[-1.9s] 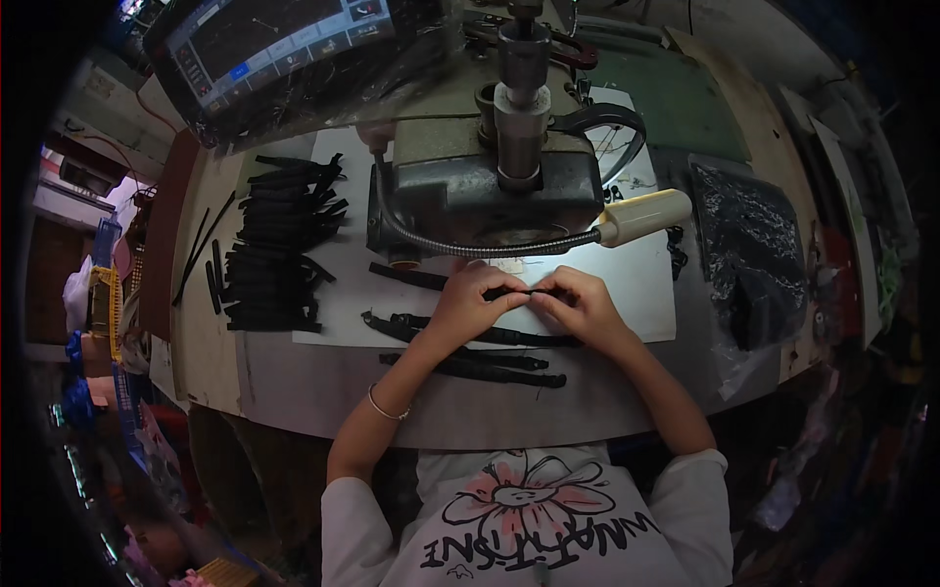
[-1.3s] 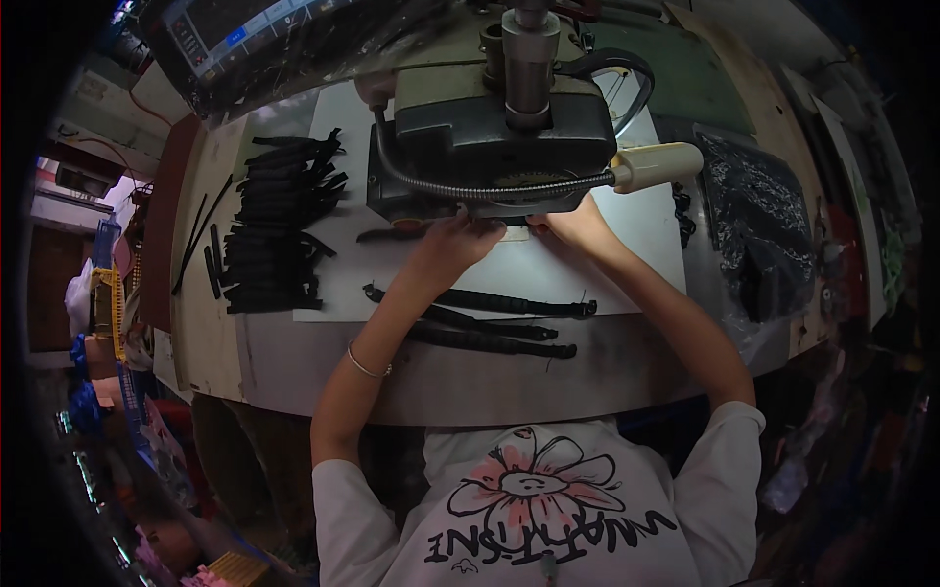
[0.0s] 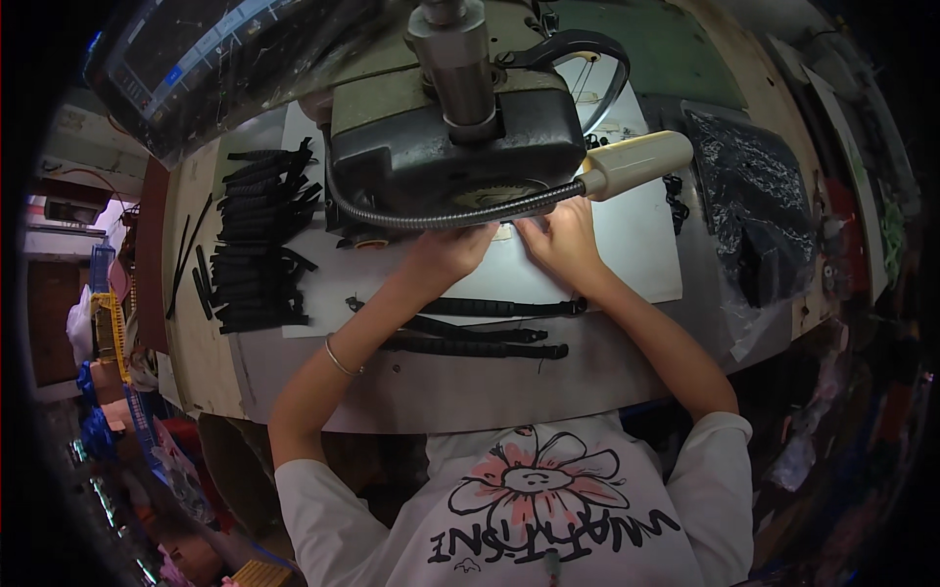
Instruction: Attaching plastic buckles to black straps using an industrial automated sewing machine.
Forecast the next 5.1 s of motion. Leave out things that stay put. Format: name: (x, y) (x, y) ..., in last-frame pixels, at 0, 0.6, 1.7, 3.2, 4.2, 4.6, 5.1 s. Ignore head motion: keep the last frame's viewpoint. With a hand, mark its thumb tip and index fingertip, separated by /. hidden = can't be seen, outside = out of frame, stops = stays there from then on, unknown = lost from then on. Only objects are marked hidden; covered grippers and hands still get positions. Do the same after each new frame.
black strap: (385, 239) hidden (452, 233) (470, 262) (434, 267) stops
small black plastic buckle: hidden hidden hidden hidden (541, 257) (569, 254) (550, 254)
left hand: (477, 237)/(492, 217) (457, 259)/(487, 221) (485, 245)/(519, 246) (393, 273)/(390, 257) (532, 257)/(529, 257) (540, 268)/(529, 254) (533, 258)/(525, 254)
right hand: (519, 221)/(523, 213) (522, 221)/(522, 209) (519, 240)/(528, 233) (561, 164)/(557, 142) (547, 255)/(544, 256) (576, 253)/(576, 254) (555, 264)/(565, 261)

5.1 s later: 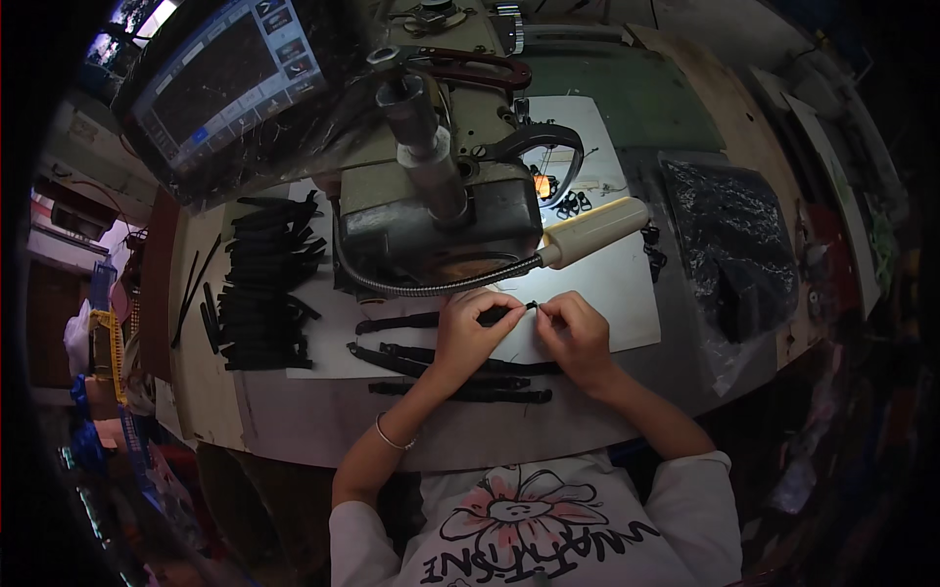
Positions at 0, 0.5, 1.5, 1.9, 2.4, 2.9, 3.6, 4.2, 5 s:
black strap: (430, 320) (426, 320) (419, 318) (418, 316) (408, 315) (383, 300) (393, 295) (390, 292) (402, 294)
small black plastic buckle: (533, 305) (531, 305) (521, 323) (516, 329) (505, 309) hidden hidden hidden hidden
left hand: (517, 310)/(511, 306) (515, 315)/(507, 310) (509, 333)/(504, 320) (507, 336)/(501, 324) (498, 319)/(491, 307) (459, 280)/(464, 268) (461, 290)/(485, 271) (458, 290)/(475, 275) (457, 315)/(490, 284)
right hand: (538, 315)/(548, 312) (537, 314)/(545, 309) (528, 329)/(527, 321) (526, 330)/(524, 324) (510, 312)/(514, 307) (497, 265)/(508, 257) (501, 267)/(514, 254) (499, 265)/(512, 263) (510, 279)/(511, 275)

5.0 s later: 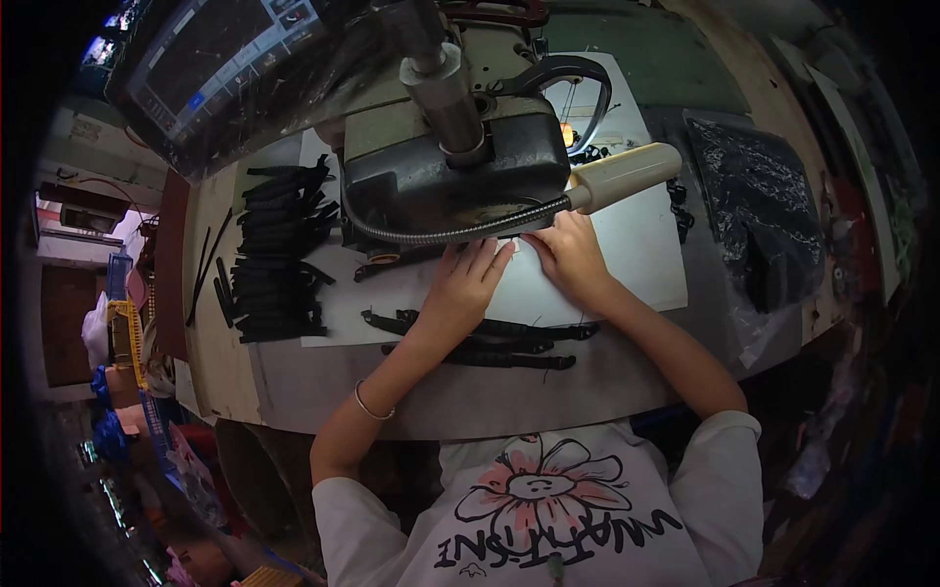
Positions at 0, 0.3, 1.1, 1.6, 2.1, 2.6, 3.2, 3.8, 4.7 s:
black strap: (419, 255) (417, 251) (420, 250) (473, 260) (468, 267) (467, 309) (446, 310) (479, 317) (479, 317)
black strap: hidden hidden hidden hidden hidden hidden (279, 320) (483, 280) (453, 280)
left hand: (477, 276)/(511, 243) (473, 276)/(510, 240) (474, 276)/(510, 246) (498, 265)/(488, 245) (484, 283)/(476, 261) (308, 323)/(304, 324) (280, 333)/(280, 315) (498, 291)/(498, 272) (545, 271)/(536, 265)
right hand: (532, 238)/(533, 234) (531, 234)/(533, 228) (533, 239)/(537, 227) (531, 238)/(532, 242) (540, 264)/(534, 263) (566, 299)/(556, 294) (526, 341)/(507, 328) (598, 163)/(585, 154) (571, 274)/(584, 274)

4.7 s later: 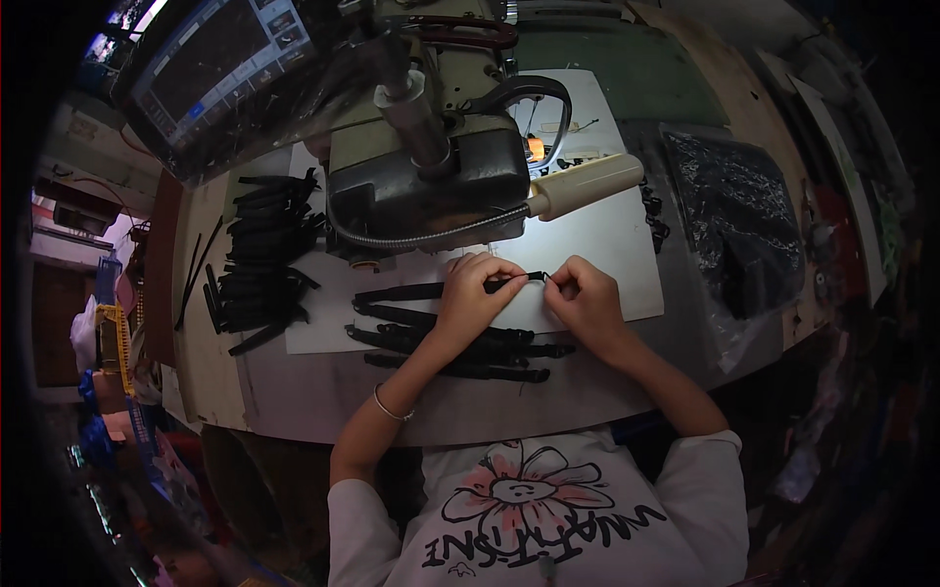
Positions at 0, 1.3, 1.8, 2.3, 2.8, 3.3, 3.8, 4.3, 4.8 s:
black strap: (433, 291) (421, 289) (427, 291) (406, 292) (395, 284) (393, 283) (395, 280) (391, 281) (386, 275)
small black plastic buckle: (545, 276) (530, 265) (525, 279) (508, 264) hidden hidden hidden hidden hidden
left hand: (522, 282)/(513, 276) (511, 275)/(504, 273) (523, 291)/(520, 262) (490, 281)/(487, 262) (460, 266)/(476, 244) (458, 267)/(482, 242) (467, 260)/(483, 242) (468, 262)/(482, 247) (460, 269)/(487, 248)
right hand: (547, 284)/(560, 284) (535, 274)/(541, 271) (536, 286)/(533, 278) (510, 264)/(513, 263) (499, 234)/(499, 221) (504, 236)/(510, 208) (502, 237)/(513, 210) (507, 246)/(501, 235) (509, 247)/(503, 236)

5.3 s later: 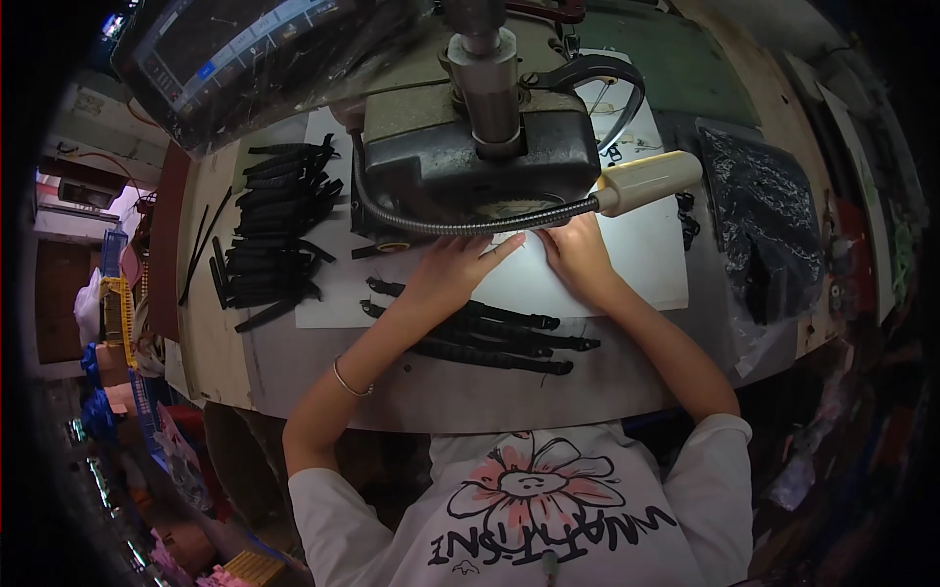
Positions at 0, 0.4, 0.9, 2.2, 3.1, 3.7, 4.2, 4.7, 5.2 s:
black strap: (411, 244) (411, 246) (419, 240) (447, 283) (451, 275) (448, 276) (455, 275) (442, 277) (432, 276)
left hand: (470, 262)/(519, 238) (471, 264)/(521, 240) (467, 266)/(520, 241) (377, 312)/(385, 323) (523, 285)/(516, 275) (549, 260)/(546, 267) (545, 292)/(538, 273) (536, 272)/(529, 264) (527, 264)/(520, 260)
right hand: (539, 229)/(535, 219) (540, 234)/(537, 219) (539, 229)/(538, 219) (516, 278)/(519, 271) (606, 172)/(607, 157) (573, 241)/(563, 245) (579, 261)/(578, 260) (560, 263)/(560, 260) (546, 267)/(559, 270)

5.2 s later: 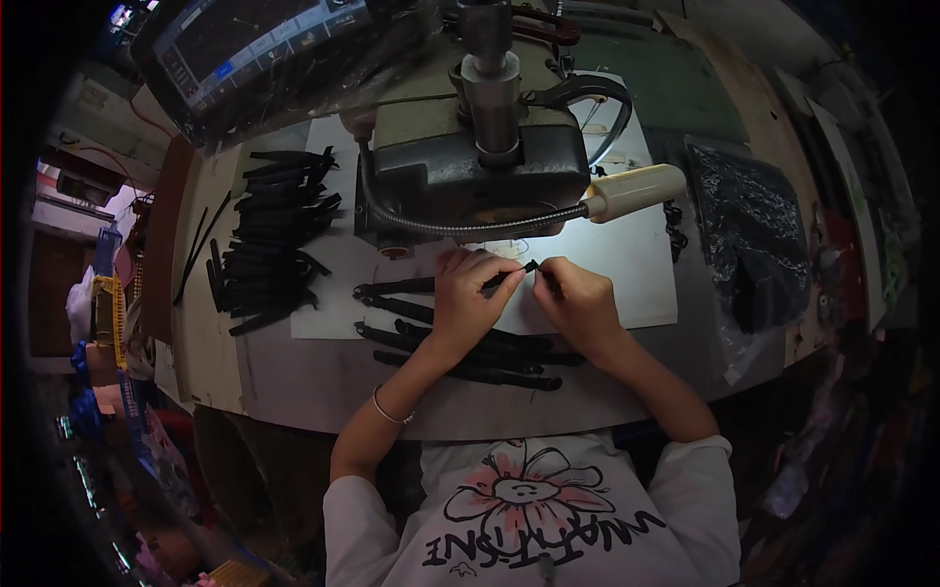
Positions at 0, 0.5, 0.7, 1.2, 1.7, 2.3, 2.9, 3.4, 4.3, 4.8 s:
black strap: (427, 285) (421, 282) (422, 284) (424, 284) (421, 288) (410, 270) (416, 248) stops
small black plastic buckle: (532, 266) (526, 267) (525, 269) (529, 285) (524, 286) hidden hidden hidden hidden hidden
left hand: (519, 275)/(512, 271) (510, 274)/(502, 269) (516, 279)/(507, 275) (518, 294)/(511, 282) (515, 296)/(508, 285) (474, 260)/(486, 251) (474, 260)/(501, 240) stops
right hand: (538, 278)/(550, 281) (534, 279)/(541, 273) (536, 279)/(538, 270) (536, 289)/(534, 280) (533, 291)/(532, 286) (524, 236)/(530, 245) (516, 232)/(527, 229) (514, 237)/(532, 228) (526, 242)/(531, 238) (526, 241)/(531, 239)

